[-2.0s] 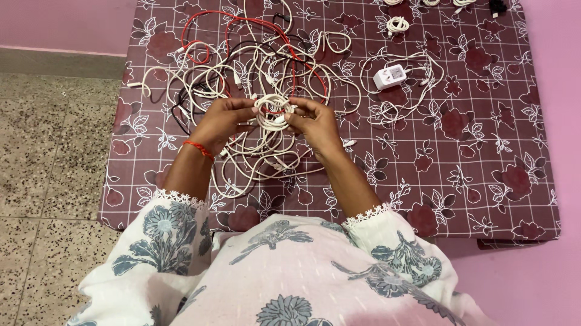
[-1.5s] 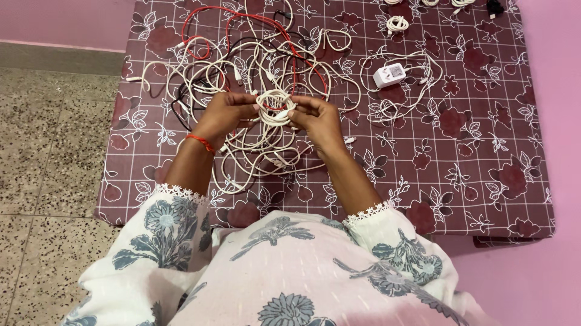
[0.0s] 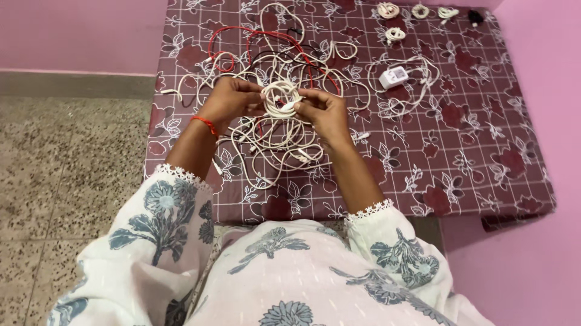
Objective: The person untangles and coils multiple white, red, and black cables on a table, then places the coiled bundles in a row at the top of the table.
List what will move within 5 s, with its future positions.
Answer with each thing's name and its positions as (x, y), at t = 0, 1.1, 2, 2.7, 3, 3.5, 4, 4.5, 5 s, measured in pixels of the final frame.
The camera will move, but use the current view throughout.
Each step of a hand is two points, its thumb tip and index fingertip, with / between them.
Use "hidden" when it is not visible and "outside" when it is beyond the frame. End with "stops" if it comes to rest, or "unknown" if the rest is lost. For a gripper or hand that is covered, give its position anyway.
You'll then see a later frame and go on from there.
coiled white cable: (281, 99) (341, 108) (414, 65) (384, 62) (367, 67) (358, 61) (440, 20) stops
left hand: (263, 95)/(266, 95) (323, 102)/(326, 104) (395, 59)/(398, 64) (364, 61)/(368, 64) (348, 70)/(351, 69) (345, 79)/(349, 60) (331, 73)/(333, 48) (313, 88)/(321, 60) (293, 81)/(298, 50)
right hand: (297, 106)/(298, 91) (358, 115)/(362, 105) (433, 72)/(435, 64) (400, 66)/(404, 56) (382, 68)/(385, 59) (373, 62)/(375, 54) (351, 74)/(364, 53) (326, 83)/(340, 50) (314, 81)/(327, 50)

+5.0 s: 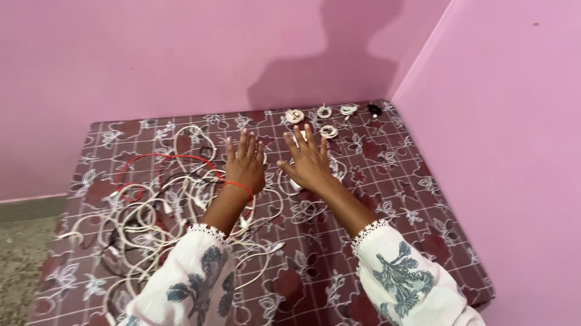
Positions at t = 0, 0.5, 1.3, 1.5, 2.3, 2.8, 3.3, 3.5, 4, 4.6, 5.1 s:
long black cable: (150, 199) (150, 199) (150, 199) (150, 199) (150, 199) (150, 199) (150, 199) (150, 199) (150, 199) (193, 84) (101, 100)
tangle of white and red cables: (172, 213) (172, 213) (172, 213) (172, 213) (258, 189) (254, 189) (261, 187) (262, 186) (260, 185) (250, 182) (240, 189)
left hand: (257, 166)/(259, 139) (229, 166)/(228, 144) (228, 180)/(232, 157) (231, 188)/(233, 167) (232, 221)/(229, 215) (230, 203)/(229, 194) (268, 194)/(261, 194) (274, 190)/(275, 189) (250, 168)/(248, 169) (251, 159)/(250, 136) (203, 165)/(200, 170)
right hand: (277, 165)/(284, 135) (265, 171)/(269, 138) (272, 184)/(272, 152) (272, 193)/(272, 164) (284, 226)/(277, 213) (287, 227)/(284, 214) (287, 206)/(283, 189) (273, 196)/(276, 180) (281, 165)/(280, 140) (267, 153)/(260, 150) (291, 138)/(296, 132)

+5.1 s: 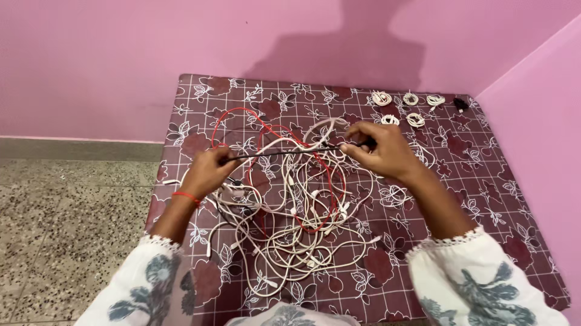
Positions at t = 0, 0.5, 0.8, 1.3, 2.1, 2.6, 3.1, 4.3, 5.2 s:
long black cable: (286, 152) (310, 139) (298, 160) (304, 172) (335, 129) (334, 188) (315, 151) (311, 183) (289, 206)
left hand: (239, 160)/(234, 165) (209, 137)/(201, 138) (279, 153)/(275, 147) (293, 169)/(286, 163) (194, 143)/(184, 150) (290, 140)/(282, 142) (273, 151)/(265, 163) (121, 158)/(130, 176) (188, 154)/(187, 172)
right hand: (344, 148)/(348, 141) (425, 143)/(422, 135) (355, 158)/(368, 136) (320, 177)/(311, 165) (428, 120)/(431, 122) (311, 152)/(320, 131) (332, 156)/(335, 156) (423, 194)/(423, 192) (341, 181)/(330, 158)

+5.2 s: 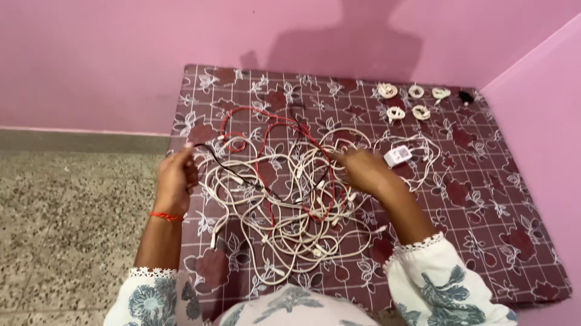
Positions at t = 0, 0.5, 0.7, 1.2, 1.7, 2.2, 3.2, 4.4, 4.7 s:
long black cable: (289, 199) (315, 160) (321, 159) (304, 185) (309, 200) (285, 188) (299, 180) (292, 183) (297, 179)
left hand: (187, 146)/(187, 164) (274, 186)/(275, 205) (269, 201)/(276, 221) (261, 161)/(285, 166) (258, 156)/(269, 151) (277, 177)/(289, 190) (295, 160)/(312, 183) (298, 166)/(283, 193) (294, 167)/(292, 203)
right hand: (341, 174)/(330, 151) (287, 190)/(282, 179) (287, 194)/(282, 196) (291, 185)/(283, 189) (276, 212)/(277, 211) (288, 189)/(291, 181) (307, 164)/(300, 174) (292, 192)/(294, 186) (304, 175)/(306, 170)

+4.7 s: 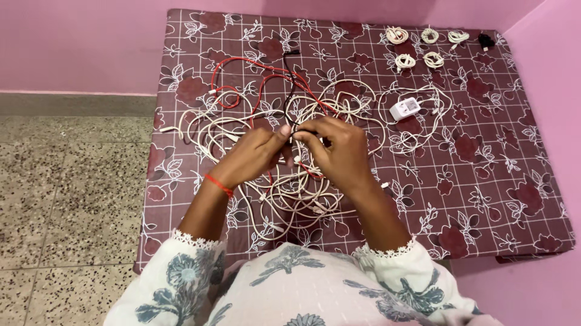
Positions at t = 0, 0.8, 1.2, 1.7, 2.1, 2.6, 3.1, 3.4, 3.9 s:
long black cable: (290, 138) (263, 103) (279, 131) (275, 140) (265, 125) (279, 128) (285, 142) (273, 121) (265, 93)
left hand: (286, 125)/(286, 164) (272, 104)/(271, 84) (283, 127)/(273, 147) (273, 119)/(295, 155) (265, 97)/(285, 93) (288, 126)/(274, 142) (286, 121)/(289, 168) (266, 93)/(307, 114) (280, 98)/(277, 81)
right hand: (297, 133)/(300, 128) (277, 158)/(272, 160) (283, 153)/(285, 147) (296, 128)/(292, 123) (281, 149)/(276, 154) (283, 159)/(282, 153) (301, 124)/(299, 119) (299, 130)/(290, 129) (287, 153)/(279, 153)

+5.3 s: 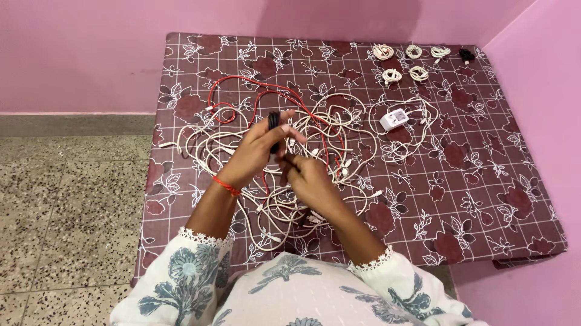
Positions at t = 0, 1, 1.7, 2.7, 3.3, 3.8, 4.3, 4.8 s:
long black cable: (274, 131) (279, 143) (279, 134) (273, 134) (271, 136) (273, 151) (269, 149) (277, 148)
left hand: (285, 128)/(295, 113) (277, 124)/(299, 135) (269, 114)/(293, 123) (261, 104)/(295, 121) (249, 102)/(297, 133) (260, 117)/(297, 155) (263, 121)/(276, 146) (275, 120)/(279, 137)
right hand: (283, 164)/(279, 170) (309, 141)/(311, 151) (291, 134)/(295, 128) (286, 135)/(288, 125) (283, 145)/(285, 119) (288, 144)/(276, 142) (287, 146)/(289, 141) (299, 138)/(298, 123)

